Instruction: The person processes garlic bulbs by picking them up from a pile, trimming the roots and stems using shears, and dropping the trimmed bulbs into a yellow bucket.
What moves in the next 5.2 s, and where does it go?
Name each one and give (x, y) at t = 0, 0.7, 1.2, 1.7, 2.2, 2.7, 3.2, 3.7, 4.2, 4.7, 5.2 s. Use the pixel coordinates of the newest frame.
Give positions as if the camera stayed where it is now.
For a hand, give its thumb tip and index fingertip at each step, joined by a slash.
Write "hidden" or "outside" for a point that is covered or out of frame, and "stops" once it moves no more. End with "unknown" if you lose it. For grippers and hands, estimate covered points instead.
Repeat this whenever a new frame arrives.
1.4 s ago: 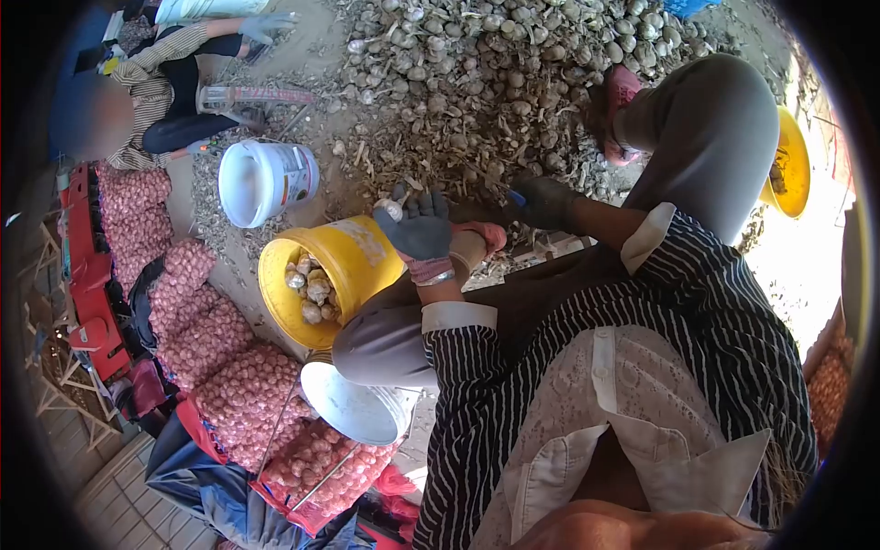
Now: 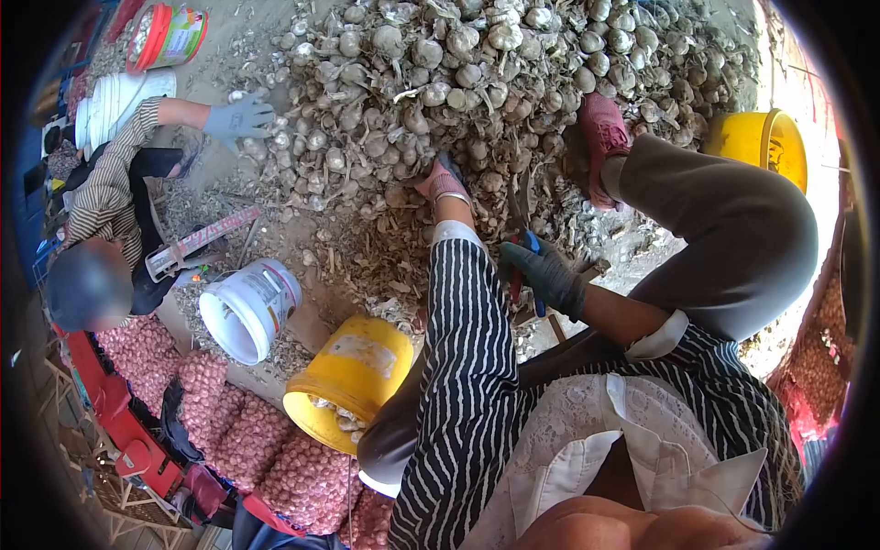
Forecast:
shears with blue and red handles: (524, 234) (491, 274) (499, 323) (497, 306) (502, 317) (512, 313) (515, 296) (512, 279) (512, 260) (502, 252) (488, 254)
garlic bulb: hidden (425, 269) (449, 326) (424, 320) (455, 320) (469, 315) (476, 315) (382, 404) hidden hidden hidden
garlic bulb: hidden hidden hidden hidden hidden hidden hidden hidden hidden (385, 153) (445, 249)
left hand: (437, 154)/(434, 167) (441, 277)/(408, 257) (440, 331)/(464, 310) (447, 324)/(415, 306) (480, 321)/(439, 306) (493, 315)/(458, 298) (494, 318)/(476, 299) (395, 406)/(382, 389) (416, 249)/(402, 238) (391, 159)/(372, 163) (451, 257)/(435, 237)
right hand: (505, 246)/(503, 250) (512, 288)/(516, 263) (506, 341)/(508, 310) (508, 324)/(504, 292) (521, 323)/(508, 291) (530, 322)/(519, 292) (542, 297)/(530, 282) (516, 297)/(520, 289) (490, 279)/(488, 285) (483, 280)/(498, 273) (505, 278)/(512, 247)

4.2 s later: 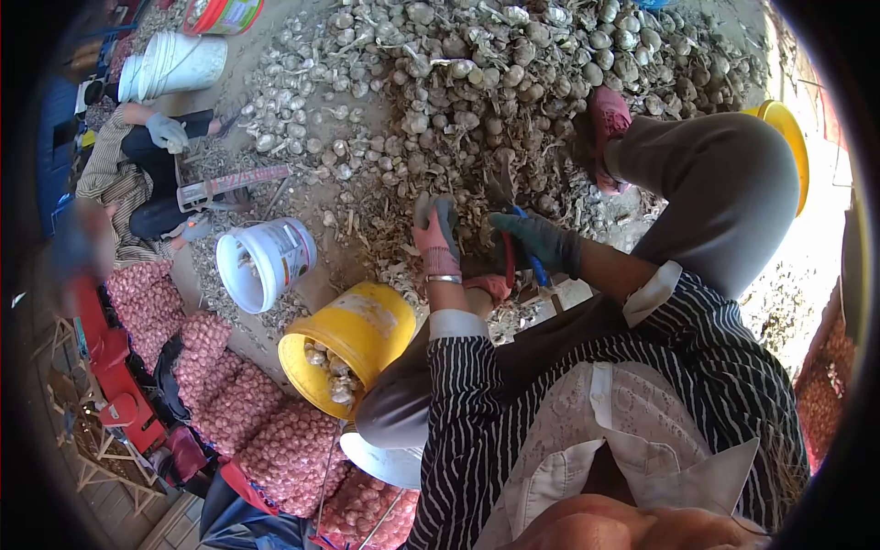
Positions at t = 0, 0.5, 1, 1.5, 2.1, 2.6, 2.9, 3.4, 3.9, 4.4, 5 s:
shears with blue and red handles: (514, 209) (507, 204) (493, 201) (495, 243) (499, 248) (507, 247) (515, 219) (511, 203) (503, 210) (489, 241) (491, 259)
garlic bulb: hidden (413, 129) (456, 200) (446, 253) (441, 261) (444, 260) (324, 408) hidden hidden hidden hidden
garlic bulb: hidden hidden hidden hidden hidden hidden hidden (427, 139) (440, 178) (432, 242) (431, 268)
left hand: (429, 203)/(418, 194) (418, 134)/(400, 137) (460, 207)/(447, 190) (435, 255)/(452, 239) (455, 265)/(429, 250) (460, 263)/(424, 251) (340, 390)/(327, 354) (431, 153)/(410, 139) (438, 172)/(437, 172) (414, 243)/(430, 223) (450, 267)/(411, 254)
right hand: (492, 222)/(492, 234) (486, 224)/(502, 226) (507, 225)/(515, 198) (503, 266)/(512, 253) (508, 270)/(513, 239) (510, 260)/(518, 248) (495, 228)/(501, 249) (492, 218)/(494, 230) (497, 231)/(519, 221) (492, 267)/(503, 252) (506, 275)/(512, 242)

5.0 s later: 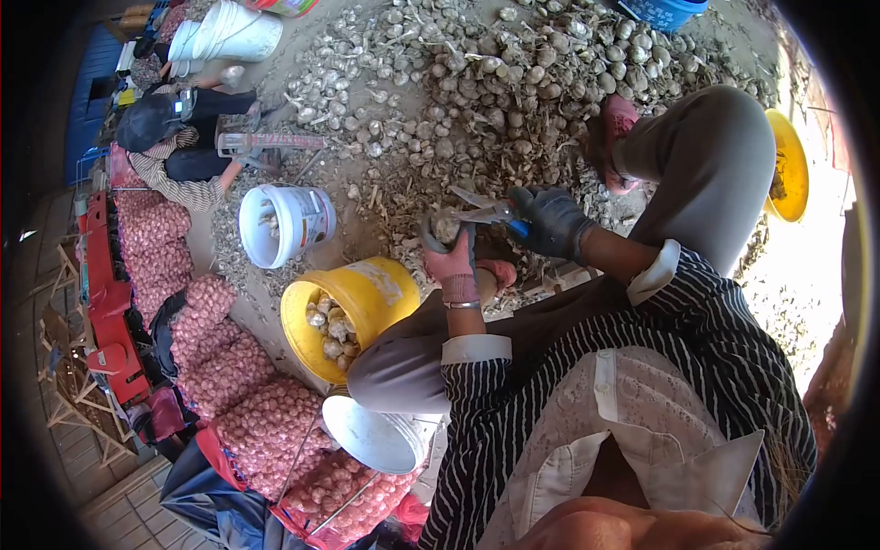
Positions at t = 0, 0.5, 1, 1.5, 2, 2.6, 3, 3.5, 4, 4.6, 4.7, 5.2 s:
shears with blue and red handles: (500, 213) (506, 228) (510, 234) (524, 225) (527, 199) (543, 172) (539, 170) (507, 184) (501, 227) (506, 219) (510, 202) (507, 184)
garlic bulb: (444, 225) (467, 221) (475, 220) (477, 229) (337, 309) hidden hidden hidden hidden hidden hidden hidden
garlic bulb: hidden hidden hidden hidden hidden (496, 112) (493, 124) (438, 183) (434, 227) (447, 225) (399, 249) hidden
left hand: (462, 226)/(428, 211) (486, 228)/(449, 212) (493, 226)/(463, 209) (493, 237)/(469, 221) (351, 305)/(352, 289) (500, 133)/(485, 112) (499, 130)/(482, 116) (443, 189)/(438, 176) (421, 233)/(431, 216) (438, 230)/(446, 222) (391, 263)/(395, 244) (437, 171)/(429, 168)
right hand: (513, 228)/(520, 201) (518, 240)/(527, 224) (514, 252)/(530, 233) (540, 237)/(541, 229) (516, 223)/(525, 228) (520, 173)/(519, 184) (521, 172)/(522, 182) (513, 201)/(519, 180) (495, 255)/(511, 243) (498, 237)/(505, 231) (499, 220)/(503, 228) (494, 191)/(496, 212)

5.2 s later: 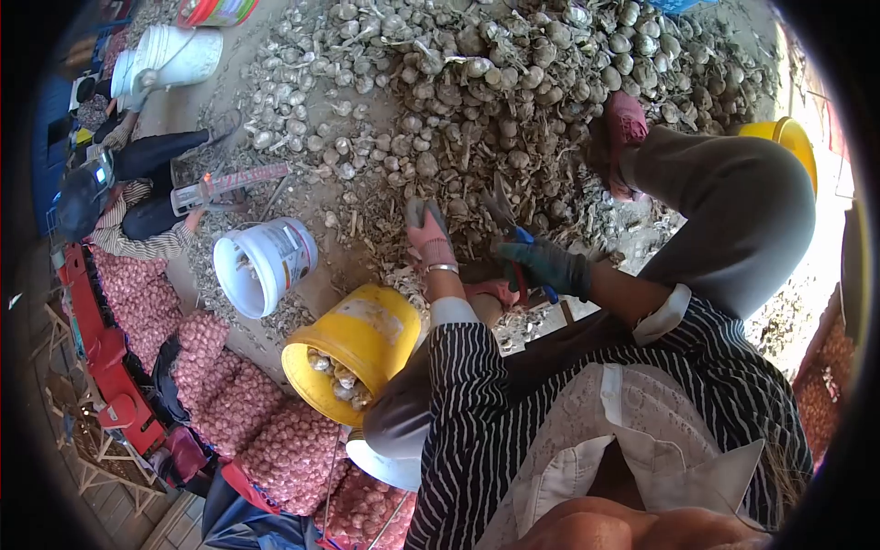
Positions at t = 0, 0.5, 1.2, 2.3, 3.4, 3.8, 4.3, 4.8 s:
shears with blue and red handles: (514, 231) (513, 221) (502, 267) (540, 218) (502, 238) (513, 278) (526, 254) (517, 267)
garlic bulb: (426, 165) (427, 165) (456, 261) hidden hidden hidden hidden hidden
garlic bulb: hidden hidden hidden hidden (436, 236) (467, 270) (495, 263) (463, 262)
left hand: (424, 202)/(414, 196) (432, 172)/(413, 161) (439, 263)/(457, 237) (444, 195)/(437, 186) (458, 239)/(419, 220) (487, 272)/(451, 254) (501, 275)/(476, 250) (473, 277)/(474, 258)
right hand: (500, 244)/(503, 263) (499, 240)/(502, 246) (509, 299)/(518, 265) (518, 225)/(516, 240) (515, 266)/(524, 228) (529, 305)/(538, 271) (530, 261)/(536, 255) (517, 297)/(521, 274)

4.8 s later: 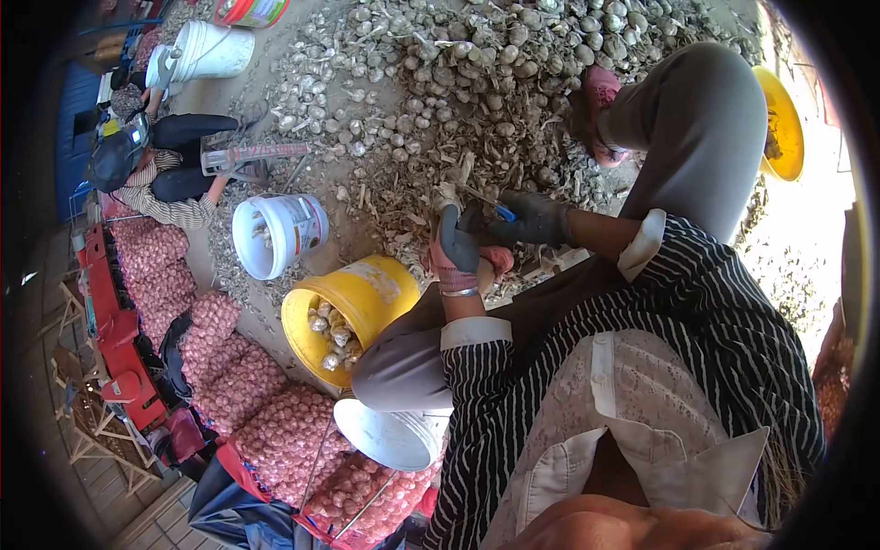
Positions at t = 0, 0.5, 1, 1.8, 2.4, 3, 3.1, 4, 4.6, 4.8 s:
shears with blue and red handles: (495, 206) (500, 175) (531, 168) (547, 141) (567, 124) (553, 125) (537, 133) (491, 205) (495, 199) (490, 197)
garlic bulb: (445, 201) (468, 212) hidden hidden hidden hidden hidden hidden hidden hidden
garlic bulb: hidden hidden hidden hidden hidden (508, 158) (478, 156) (453, 221) (433, 207) (441, 197)
left hand: (454, 213)/(456, 199) (468, 220)/(453, 197) (379, 245)/(380, 222) (438, 194)/(408, 194) (542, 129)/(537, 103) (502, 148)/(503, 148) (468, 150)/(478, 148) (425, 221)/(444, 198) (423, 211)/(435, 199) (450, 201)/(437, 189)
right hand: (495, 231)/(501, 217) (477, 200)/(480, 206) (507, 174)/(507, 186) (528, 142)/(527, 153) (545, 126)/(541, 133) (535, 129)/(533, 141) (521, 144)/(525, 153) (509, 214)/(506, 183) (512, 207)/(503, 173) (505, 209)/(505, 181)

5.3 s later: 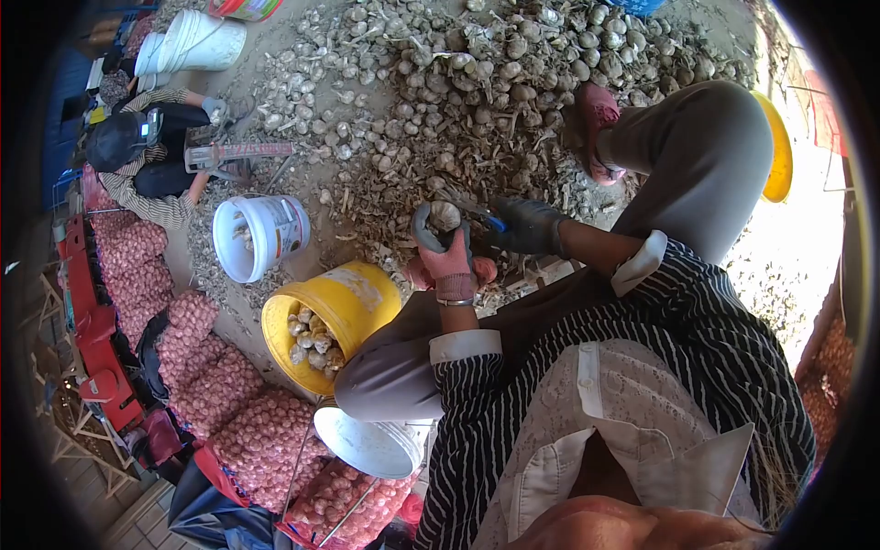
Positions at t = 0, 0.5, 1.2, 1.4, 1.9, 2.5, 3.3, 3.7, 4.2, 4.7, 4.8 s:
shears with blue and red handles: (485, 217) (490, 209) (498, 219) (509, 218) (503, 167) (496, 162) (485, 221) (492, 199) (482, 209) (483, 181) (483, 180)
garlic bulb: (443, 216) (446, 215) (461, 228) (433, 228) hidden hidden hidden hidden hidden hidden hidden
garlic bulb: hidden hidden hidden hidden (443, 157) (437, 154) (453, 222) (402, 223) (433, 214) hidden hidden
left hand: (458, 223)/(420, 205) (458, 219)/(431, 202) (478, 234)/(451, 214) (450, 240)/(434, 220) (435, 186)/(431, 188) (447, 152)/(439, 154) (467, 226)/(433, 209) (401, 223)/(408, 214) (418, 219)/(437, 207) (368, 213)/(377, 217) (377, 183)/(381, 185)
right hand: (492, 240)/(498, 219) (492, 229)/(501, 223) (510, 234)/(516, 218) (507, 224)/(514, 218) (484, 176)/(484, 189) (483, 184)/(497, 177) (501, 237)/(508, 222) (491, 221)/(500, 214) (482, 234)/(488, 221) (468, 186)/(468, 203) (469, 192)/(472, 205)

